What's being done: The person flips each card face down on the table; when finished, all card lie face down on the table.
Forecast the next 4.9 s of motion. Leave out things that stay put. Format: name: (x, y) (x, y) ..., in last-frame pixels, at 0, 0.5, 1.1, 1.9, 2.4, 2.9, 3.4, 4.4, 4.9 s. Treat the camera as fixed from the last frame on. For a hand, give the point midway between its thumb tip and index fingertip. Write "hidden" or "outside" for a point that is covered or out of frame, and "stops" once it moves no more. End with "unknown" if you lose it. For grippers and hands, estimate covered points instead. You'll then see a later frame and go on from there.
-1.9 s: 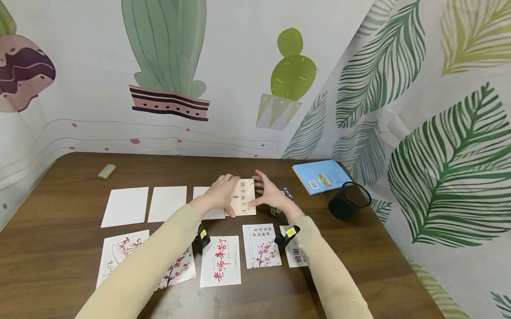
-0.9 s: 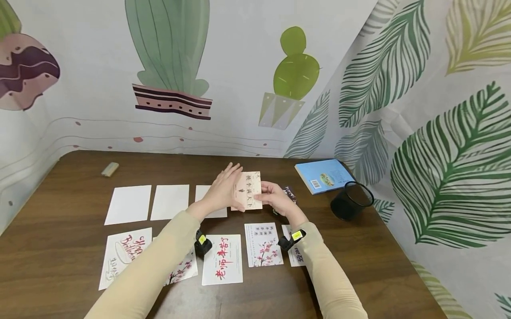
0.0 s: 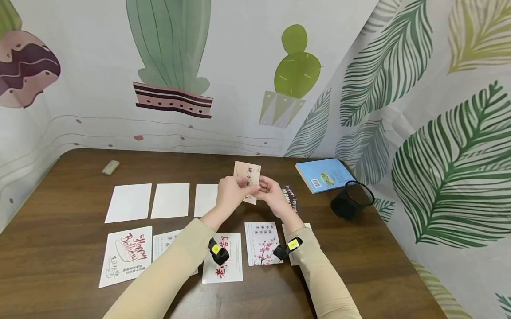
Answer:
beige calligraphy card: (247, 182) (247, 180) (247, 183) (251, 186) (249, 193) (248, 196) stops
left hand: (255, 183) (255, 181) (252, 180) (243, 182) (238, 190) (235, 194) (235, 195) (240, 192) (261, 191)
right hand: (251, 185) (248, 185) (250, 183) (262, 184) (261, 189) (261, 192) (260, 195) (267, 193) (295, 189)

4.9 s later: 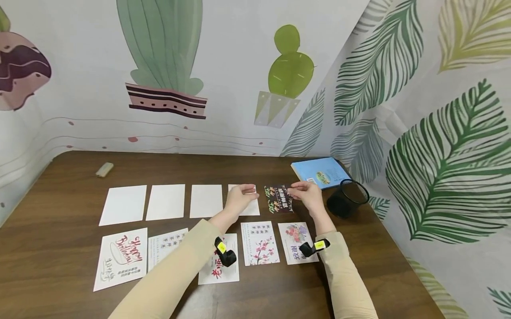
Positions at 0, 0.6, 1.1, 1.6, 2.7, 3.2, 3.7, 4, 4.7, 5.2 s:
dark floral card: (279, 199) (279, 199) (279, 198) (280, 199) (282, 198) (281, 188) (275, 184) (271, 182) (263, 181) (264, 182)
left hand: (257, 191) (269, 195) (271, 196) (271, 197) (271, 198) (277, 188) (280, 185) (278, 180) (271, 181) (268, 179)
right hand: (291, 188) (297, 192) (295, 195) (295, 194) (290, 195) (288, 186) (282, 184) (277, 183) (266, 185) (267, 186)

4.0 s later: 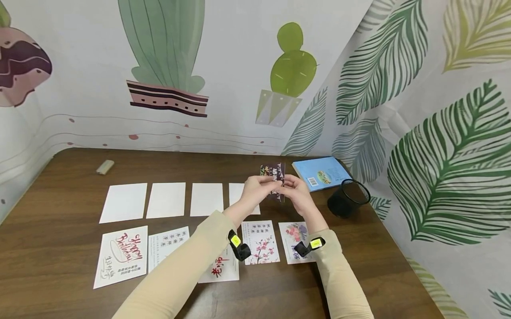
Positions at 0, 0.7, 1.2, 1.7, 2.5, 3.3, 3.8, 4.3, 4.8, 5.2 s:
dark floral card: (272, 182) (264, 180) (265, 181) (270, 183) (276, 192) (276, 197) stops
left hand: (279, 179) (272, 180) (269, 178) (266, 178) (264, 190) (265, 197) (266, 199) (261, 198) (219, 196) (171, 199)
right hand: (278, 183) (267, 184) (268, 185) (279, 184) (287, 190) (288, 194) (288, 196) (281, 189) (234, 194) (187, 214)

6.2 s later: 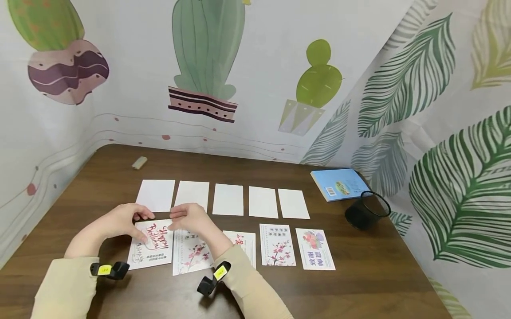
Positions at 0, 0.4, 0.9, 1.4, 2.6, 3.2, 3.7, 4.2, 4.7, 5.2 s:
Happy Birthday card: (151, 244) (151, 243) (149, 240) (149, 234) (149, 220) (159, 210) (161, 207) (162, 207) (156, 209) (153, 211)
left hand: (152, 232) (151, 233) (149, 229) (146, 221) (145, 215) (145, 199) (159, 202) (163, 202) (152, 202) (137, 205)
right hand: (169, 221) (171, 218) (166, 223) (161, 226) (161, 218) (169, 209) (168, 205) (161, 206) (159, 207) (179, 200)

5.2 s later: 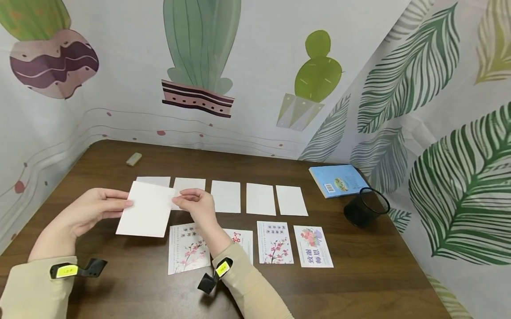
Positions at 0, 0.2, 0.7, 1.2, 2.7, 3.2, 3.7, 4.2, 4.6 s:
Happy Birthday card: (146, 210) (140, 213) (141, 224) (140, 230) (136, 234) stops
left hand: (131, 203) (123, 206) (124, 214) (126, 222) (129, 218) (172, 219) (186, 236) (189, 239) (190, 238)
right hand: (174, 198) (168, 204) (162, 217) (160, 222) (165, 218) (187, 215) (212, 215) (210, 219) (207, 220)

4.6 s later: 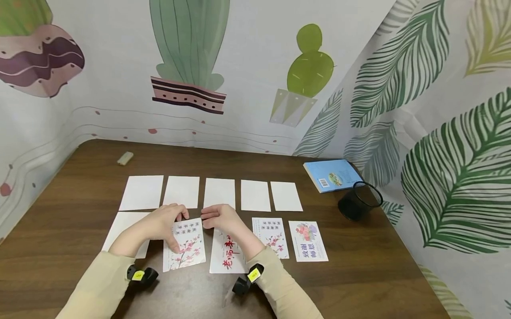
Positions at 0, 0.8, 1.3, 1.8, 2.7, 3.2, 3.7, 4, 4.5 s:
plum blossom card: (184, 244) (185, 239) (183, 232) (194, 210) (200, 201) (198, 203) (198, 203) (199, 201) (195, 204)
left hand: (184, 237) (185, 235) (184, 225) (178, 192) (201, 199) (199, 197) (195, 197) (190, 196) (183, 198)
right hand: (201, 219) (195, 221) (192, 224) (207, 206) (208, 199) (199, 203) (200, 203) (208, 198) (215, 198)

